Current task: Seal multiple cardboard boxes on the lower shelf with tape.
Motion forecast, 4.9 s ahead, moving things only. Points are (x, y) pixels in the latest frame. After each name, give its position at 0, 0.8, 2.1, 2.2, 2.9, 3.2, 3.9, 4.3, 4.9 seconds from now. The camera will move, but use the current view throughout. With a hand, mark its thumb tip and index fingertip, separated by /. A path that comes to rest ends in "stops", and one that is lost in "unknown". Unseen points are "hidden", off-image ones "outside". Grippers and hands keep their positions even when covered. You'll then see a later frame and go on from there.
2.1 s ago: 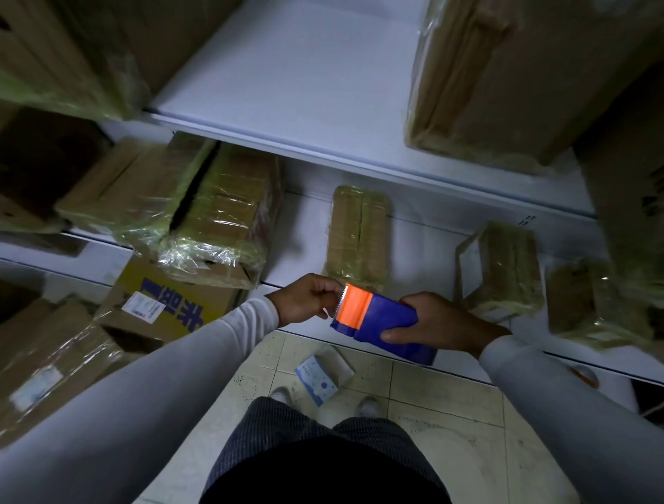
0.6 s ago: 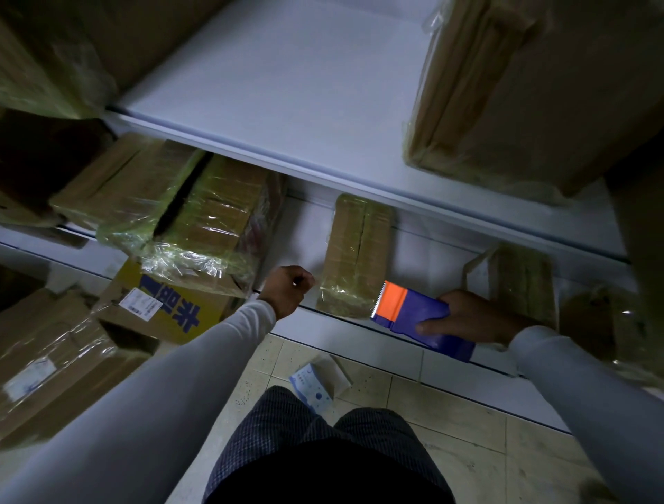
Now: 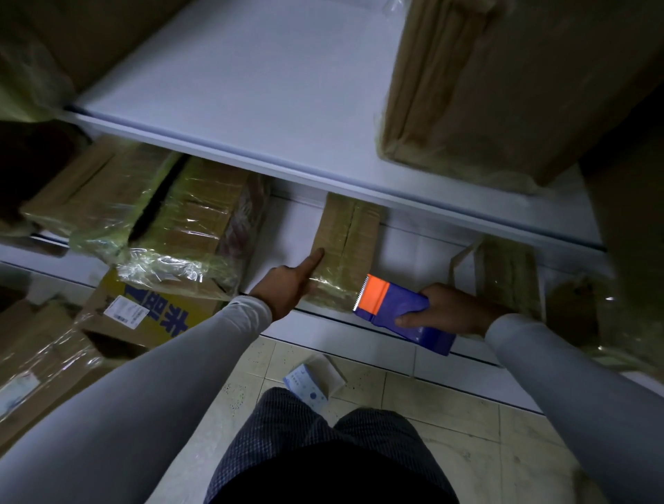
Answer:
blue and orange tape dispenser: (403, 313) (421, 333) (423, 370) (424, 367) (425, 366) (412, 362) (361, 353) (410, 335) (425, 327)
small narrow cardboard box: (343, 250) (342, 248) (314, 263) (313, 265) (365, 264) (365, 262) (359, 261) stops
left hand: (310, 281)/(320, 243) (334, 285)/(359, 260) (354, 276)/(341, 244) (371, 290)/(362, 250) (339, 297)/(363, 278) (358, 305)/(371, 285) (312, 311)/(315, 321) (288, 274)/(297, 277) (309, 273)/(311, 276)
right hand: (395, 322)/(408, 321) (413, 340)/(435, 343) (409, 369)/(430, 384) (411, 367)/(434, 382) (414, 370)/(433, 379) (408, 379)/(420, 369) (356, 368)/(366, 351) (404, 346)/(417, 339) (416, 337)/(429, 330)

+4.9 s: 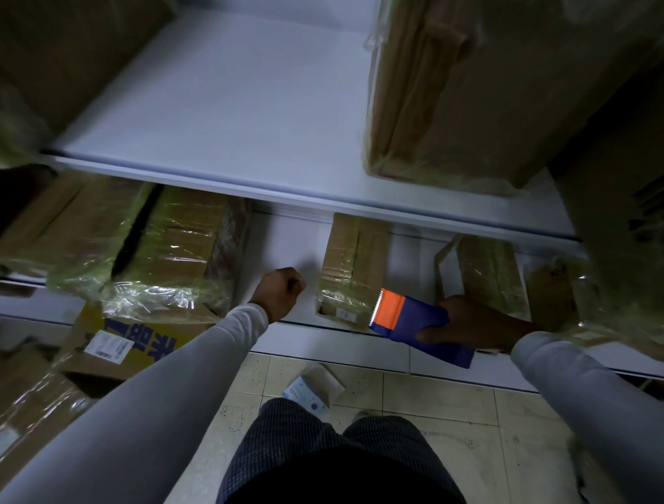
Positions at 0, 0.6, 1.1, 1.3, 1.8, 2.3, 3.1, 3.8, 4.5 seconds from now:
blue and orange tape dispenser: (420, 326) (416, 319) (394, 324) (377, 323) (411, 339) (403, 353) (398, 334) (341, 339) (264, 366)
small narrow cardboard box: (353, 270) (356, 267) (331, 265) (327, 260) (326, 261) (322, 261) (329, 261) (306, 258) (306, 258)
left hand: (301, 286)/(303, 288) (330, 290)/(337, 259) (306, 300)/(306, 271) (323, 308)/(337, 265) (328, 300)/(342, 267) (338, 309)/(340, 262) (328, 299)/(321, 264) (246, 280)/(240, 245) (157, 307)/(138, 258)
right hand: (413, 336)/(425, 329) (408, 328)/(419, 320) (385, 333)/(395, 330) (370, 333)/(381, 331) (400, 348)/(415, 348) (386, 354)/(411, 353) (390, 340)/(409, 347) (326, 344)/(341, 355) (253, 371)/(266, 379)

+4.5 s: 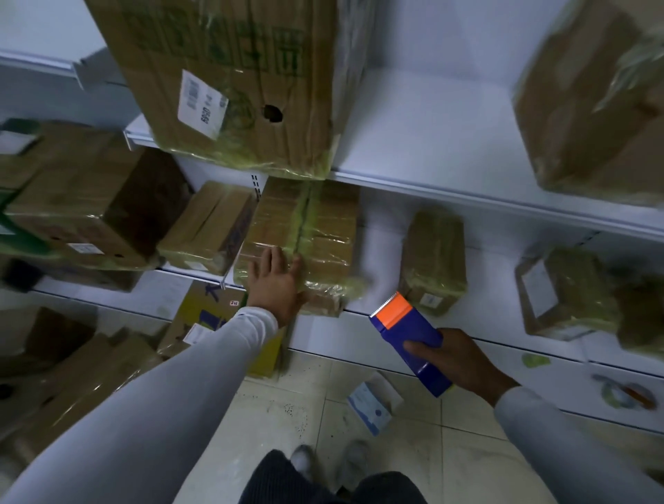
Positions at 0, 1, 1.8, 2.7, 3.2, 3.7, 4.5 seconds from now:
blue and orange tape dispenser: (412, 342) (366, 358) (370, 283) (324, 255) (354, 232) (344, 237) (297, 248)
larger cardboard box with yellowish tape: (301, 244) (306, 250) (311, 251) (311, 251) (311, 251) (314, 251) (277, 252)
left hand: (313, 292)/(297, 253) (279, 293)/(280, 244) (321, 260)/(330, 249) (237, 223)/(239, 230) (235, 210)/(236, 216) (245, 228)/(231, 221) (251, 210)/(253, 197)
right hand: (405, 344)/(412, 354) (357, 362)/(369, 372) (368, 291)/(373, 291) (319, 259)/(323, 253) (339, 231)/(346, 220) (325, 237)/(344, 236) (275, 245)/(295, 242)

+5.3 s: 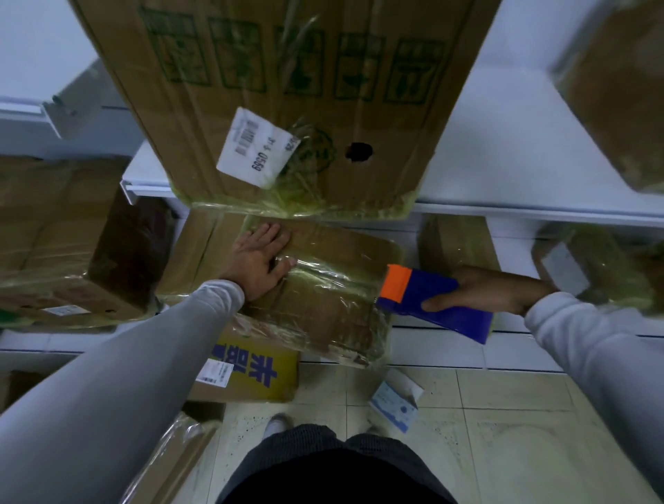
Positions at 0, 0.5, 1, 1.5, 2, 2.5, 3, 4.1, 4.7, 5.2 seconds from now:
blue and orange tape dispenser: (434, 301) (439, 304) (446, 336) (459, 354) (448, 386) (395, 391) (356, 376) (404, 327) (401, 335) (401, 336)
larger cardboard box with yellowish tape: (311, 288) (307, 287) (311, 286) (315, 282) (363, 275) (352, 277) (352, 277) (352, 277) (352, 277) (359, 276)
left hand: (290, 257)/(285, 230) (350, 271)/(346, 245) (357, 272)/(349, 244) (398, 297)/(383, 249) (353, 320)/(387, 284) (338, 337)/(349, 311) (304, 343)/(315, 353) (284, 304)/(268, 280) (301, 316)/(307, 285) (335, 313)/(347, 278)
right hand: (423, 305)/(431, 308) (432, 309)/(436, 311) (428, 343)/(445, 332) (441, 355)/(467, 359) (439, 394)/(455, 395) (392, 411)/(393, 390) (350, 396)/(347, 353) (386, 333)/(393, 325) (380, 340)/(383, 323) (388, 345)/(393, 324)

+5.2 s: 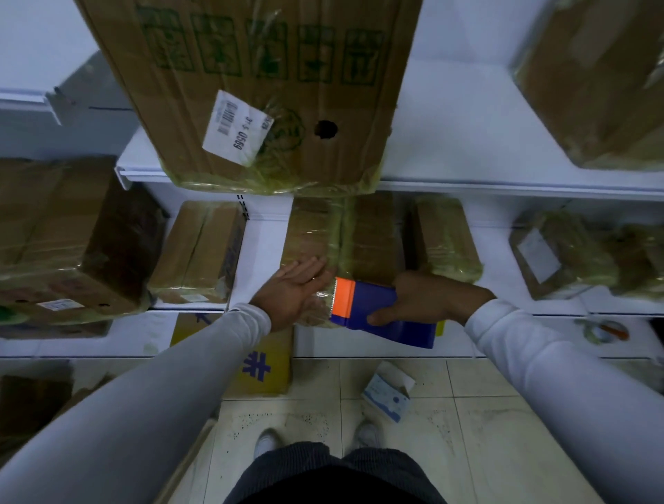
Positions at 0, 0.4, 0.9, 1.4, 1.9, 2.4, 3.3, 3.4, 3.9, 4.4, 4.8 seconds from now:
blue and orange tape dispenser: (382, 312) (442, 314) (432, 316) (460, 322) (447, 342) (451, 335) (468, 324) (469, 325) (441, 315) (409, 324) (388, 332)
larger cardboard box with yellowish tape: (341, 259) (342, 259) (342, 254) (342, 255) (341, 254) (326, 261) (307, 256) (306, 257) (323, 267) (331, 263) (328, 260)
left hand: (321, 295)/(331, 263) (327, 299)/(332, 264) (369, 297)/(378, 268) (368, 295)/(378, 267) (406, 299)/(376, 264) (351, 309)/(351, 265) (398, 291)/(376, 254) (391, 294)/(375, 259) (301, 323)/(321, 292) (293, 306)/(309, 284) (316, 307)/(324, 287)
right hand: (369, 319)/(375, 303) (433, 321)/(441, 314) (423, 322)/(430, 315) (442, 326)/(447, 320) (432, 341)/(459, 344) (439, 336)/(457, 346) (459, 326)/(473, 331) (463, 327)/(478, 333) (440, 322)/(438, 316) (406, 332)/(412, 330) (382, 342)/(386, 332)

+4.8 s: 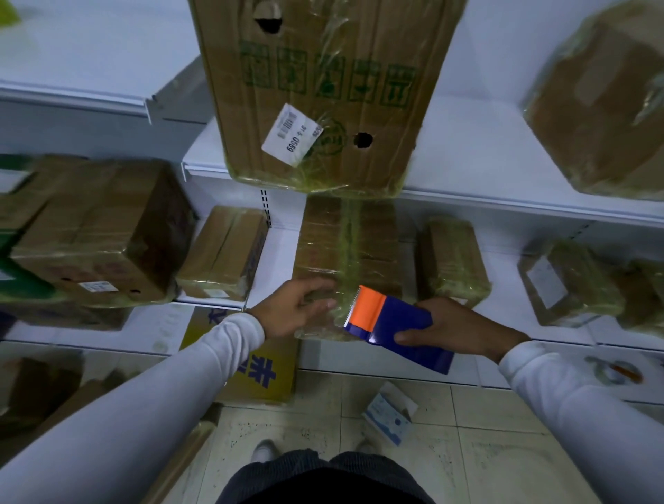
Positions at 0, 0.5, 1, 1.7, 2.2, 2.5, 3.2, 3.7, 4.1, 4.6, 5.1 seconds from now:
blue and orange tape dispenser: (398, 328) (356, 332) (397, 316) (391, 307) (390, 309) (389, 311) (437, 317) (434, 319) (466, 325) (464, 354) (455, 333)
left hand: (334, 301)/(341, 285) (310, 308)/(320, 312) (269, 294)/(276, 298) (296, 292)/(296, 268) (308, 299)/(299, 262) (338, 301)/(346, 269) (334, 299)/(340, 270) (382, 300)/(390, 273) (383, 298)/(390, 273) (402, 303)/(388, 273) (401, 293)/(387, 253)
right hand: (393, 335)/(397, 330) (352, 341)/(352, 323) (393, 319)/(396, 321) (382, 308)/(389, 312) (378, 311)/(385, 312) (377, 315)/(384, 309) (429, 321)/(432, 317) (426, 324)/(428, 320) (457, 330)/(456, 322) (446, 352)/(467, 351) (445, 332)/(466, 343)

